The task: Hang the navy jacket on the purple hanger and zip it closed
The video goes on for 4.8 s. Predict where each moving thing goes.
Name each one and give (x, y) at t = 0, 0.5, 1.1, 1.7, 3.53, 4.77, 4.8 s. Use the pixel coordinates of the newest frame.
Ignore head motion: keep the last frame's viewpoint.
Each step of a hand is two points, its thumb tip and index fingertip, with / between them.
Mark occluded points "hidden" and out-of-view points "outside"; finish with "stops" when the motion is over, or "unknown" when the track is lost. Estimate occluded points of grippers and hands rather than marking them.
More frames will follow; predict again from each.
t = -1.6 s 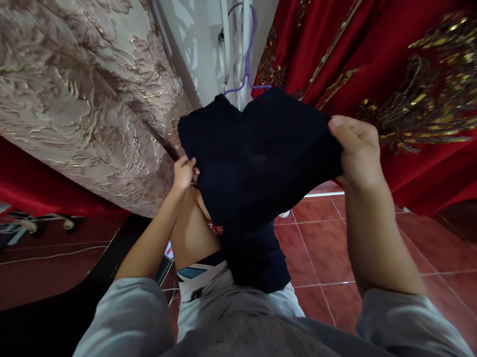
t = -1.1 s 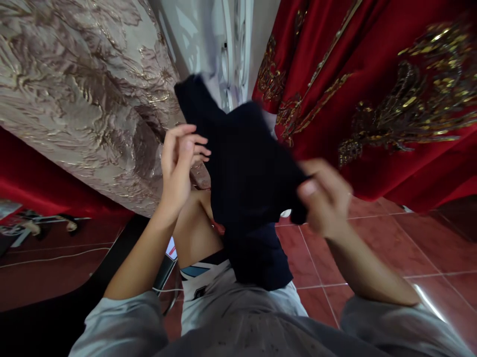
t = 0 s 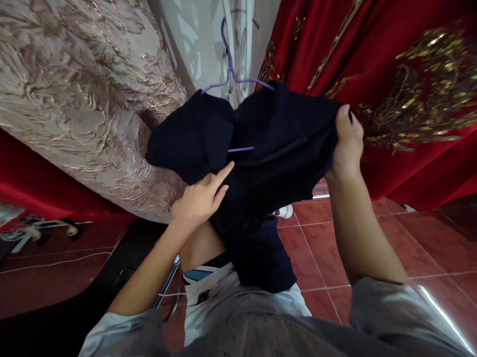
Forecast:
navy zip jacket: (246, 169) (247, 170) (250, 172) (252, 174) (253, 205) (237, 192) (238, 192)
purple wire hanger: (233, 81) (236, 97) stops
left hand: (224, 188)/(230, 167) (232, 194)/(231, 191) (239, 201)/(233, 198) (243, 202)/(233, 197) unknown
right hand: (345, 103)/(326, 116) (260, 194)/(254, 203) (249, 195)/(247, 199) (244, 201)/(245, 210) (264, 193)/(266, 203) (267, 152)/(277, 164) (266, 153)/(276, 166)

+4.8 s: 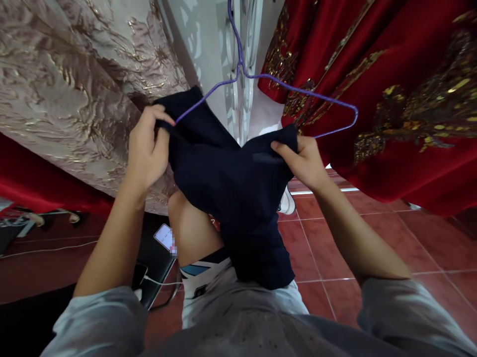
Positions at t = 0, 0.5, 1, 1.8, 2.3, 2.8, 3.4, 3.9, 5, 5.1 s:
navy zip jacket: (238, 188) (259, 172) (258, 169) (253, 212) (232, 174) (247, 175) (249, 167) (252, 170) (247, 164) (247, 163)
purple wire hanger: (241, 77) (234, 71) (239, 73) (198, 143) (283, 80) (259, 67) (265, 75) stops
left hand: (178, 131)/(172, 121) (186, 102)/(172, 98) (197, 100)/(185, 107) (214, 138)/(202, 137) (184, 132)/(204, 134) (206, 180)/(204, 174) (224, 199)/(218, 192) (247, 201)/(240, 209) (248, 196)/(249, 199) (248, 193)/(249, 197)
right hand: (272, 146)/(282, 160) (346, 107)/(334, 117) (397, 82)/(332, 137) (261, 166)/(258, 131) (285, 154)/(317, 109) (298, 155)/(310, 106) (246, 195)/(250, 211) (253, 197)/(259, 210) (261, 138)/(256, 158) (271, 110)/(260, 137)

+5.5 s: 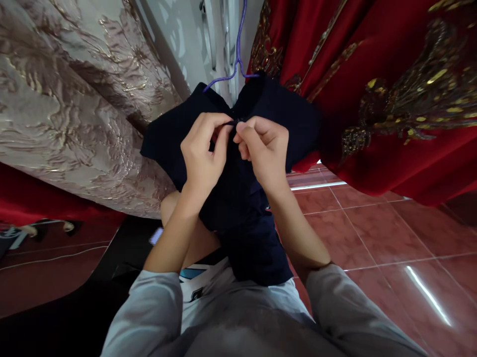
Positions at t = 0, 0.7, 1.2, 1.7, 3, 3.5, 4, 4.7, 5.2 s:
navy zip jacket: (238, 174) (250, 201) (247, 219) (237, 206) (239, 198) (257, 168) (253, 166) (225, 218) (225, 183)
purple wire hanger: (238, 73) (238, 73) (238, 73) (238, 73) (238, 73) (233, 67) (234, 69) (169, 182) (162, 85)
left hand: (230, 128)/(231, 125) (218, 165)/(216, 171) (232, 200)/(228, 208) (174, 185)/(168, 189) (185, 123)/(186, 114) (189, 111)/(184, 102) (178, 111)/(179, 113) (180, 196)/(180, 207) (138, 133)/(106, 96)
right hand: (236, 122)/(237, 146) (262, 187)/(266, 190) (245, 187)/(254, 191) (245, 151)/(240, 150) (260, 152)/(271, 166) (336, 105)/(327, 111) (351, 76)/(320, 101) (253, 182)/(247, 148) (288, 85)/(276, 104)

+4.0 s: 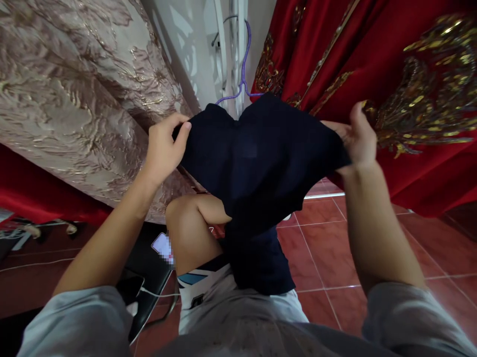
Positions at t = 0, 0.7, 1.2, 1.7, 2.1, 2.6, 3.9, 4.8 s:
navy zip jacket: (257, 174) (231, 219) (232, 188) (242, 181) (245, 175) (244, 172) (255, 183) (247, 218)
purple wire hanger: (243, 92) (184, 184) (185, 105) (223, 94) stops
left hand: (192, 124)/(193, 125) (192, 198)/(191, 208) (160, 142)/(139, 112) (227, 193)/(232, 184) (232, 199)/(209, 186) (242, 194)/(242, 196) unknown
right hand: (343, 100)/(317, 118) (257, 188)/(252, 158) (289, 105)/(278, 120) unknown

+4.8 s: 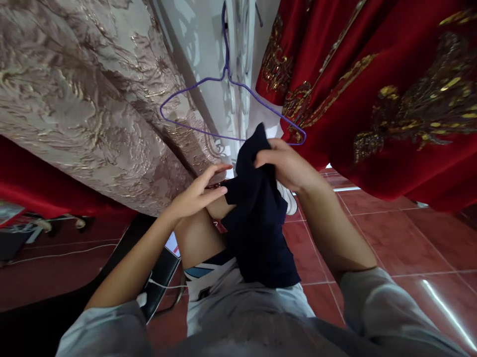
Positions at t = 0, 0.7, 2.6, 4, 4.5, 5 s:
navy zip jacket: (257, 213) (240, 202) (260, 167) (245, 169) (250, 164) (249, 173)
purple wire hanger: (227, 78) (227, 78) (235, 81) (274, 54) (254, 52) (253, 81)
left hand: (228, 193)/(235, 174) (175, 185)/(172, 191) (192, 111)/(188, 117) unknown
right hand: (253, 163)/(253, 161) (247, 138)/(253, 148) (380, 75)/(334, 128) (298, 132)/(324, 79) (296, 127)/(308, 66) (281, 156)/(286, 117)

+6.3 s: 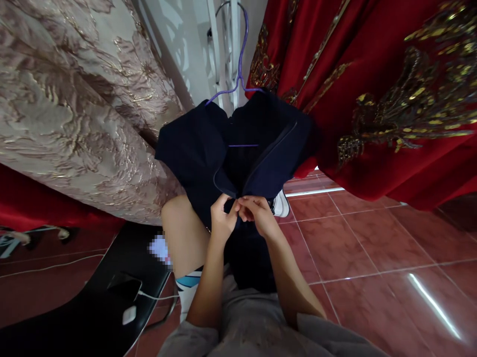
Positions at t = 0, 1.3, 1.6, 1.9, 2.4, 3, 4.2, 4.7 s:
navy zip jacket: (240, 174) (245, 181) (252, 198) (254, 199) (246, 228) (238, 206) (256, 178) (246, 199)
purple wire hanger: (241, 87) (241, 87) (241, 87) (241, 87) (241, 87) (241, 87) (238, 81) (179, 122)
left hand: (239, 200)/(239, 200) (192, 171)/(192, 173) (224, 174)/(228, 179) (243, 186)/(261, 187) (216, 193)/(215, 191) (177, 187)/(172, 191) (180, 112)/(171, 112) (192, 117)/(200, 122)
right hand: (239, 197)/(237, 210) (238, 189)/(238, 203) (240, 204)/(247, 184) (237, 207)/(232, 202) (232, 194)/(243, 203) (250, 156)/(256, 162) (346, 97)/(328, 107) (269, 229)/(256, 206)

